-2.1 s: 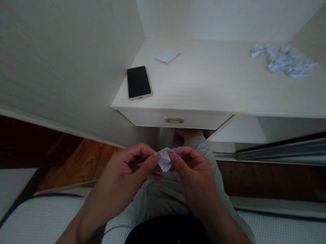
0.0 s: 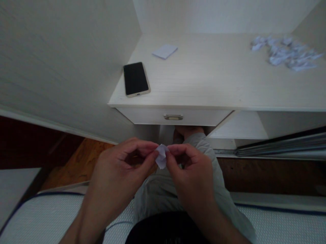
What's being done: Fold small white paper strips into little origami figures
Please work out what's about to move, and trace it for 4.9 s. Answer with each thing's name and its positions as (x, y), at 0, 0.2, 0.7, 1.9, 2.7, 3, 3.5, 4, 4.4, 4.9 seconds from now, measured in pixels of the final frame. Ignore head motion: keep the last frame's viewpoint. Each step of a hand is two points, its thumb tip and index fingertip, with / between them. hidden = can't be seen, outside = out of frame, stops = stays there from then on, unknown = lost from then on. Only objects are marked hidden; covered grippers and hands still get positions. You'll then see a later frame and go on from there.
small white folded origami paper: (161, 156) (162, 152) (168, 143) (175, 139) (175, 151) (173, 146) (174, 145) (194, 164) (198, 157) (199, 152)
left hand: (161, 152)/(162, 152) (162, 150)/(160, 148) (166, 147)/(159, 139) (172, 143)/(169, 138) (178, 144)/(178, 145) (176, 140)/(172, 139) (176, 143)/(165, 140) (183, 170)/(191, 170) (190, 163)/(194, 169) (190, 159)/(196, 167)
right hand: (166, 154)/(163, 152) (170, 152)/(166, 154) (176, 148)/(172, 150) (180, 145)/(180, 143) (181, 151)/(180, 148) (180, 149)/(179, 146) (179, 157)/(176, 158) (201, 171)/(205, 174) (203, 168)/(196, 168) (205, 160)/(202, 169)

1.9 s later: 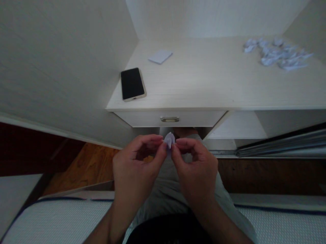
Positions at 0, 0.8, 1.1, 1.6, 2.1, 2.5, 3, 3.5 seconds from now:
small white folded origami paper: (169, 141) (169, 152) (168, 147) (169, 147) (186, 164) (189, 157) (189, 152) (187, 144)
left hand: (167, 145)/(163, 140) (172, 146)/(173, 146) (170, 141)/(166, 141) (170, 144)/(160, 142) (175, 170)/(183, 170) (181, 163)/(185, 169) (180, 159)/(185, 166) (180, 152)/(186, 155)
right hand: (175, 147)/(174, 144) (176, 152)/(174, 149) (174, 150)/(173, 148) (174, 158)/(170, 159) (193, 170)/(196, 173) (194, 167)/(187, 168) (196, 159)/(192, 168) (197, 147)/(190, 155)

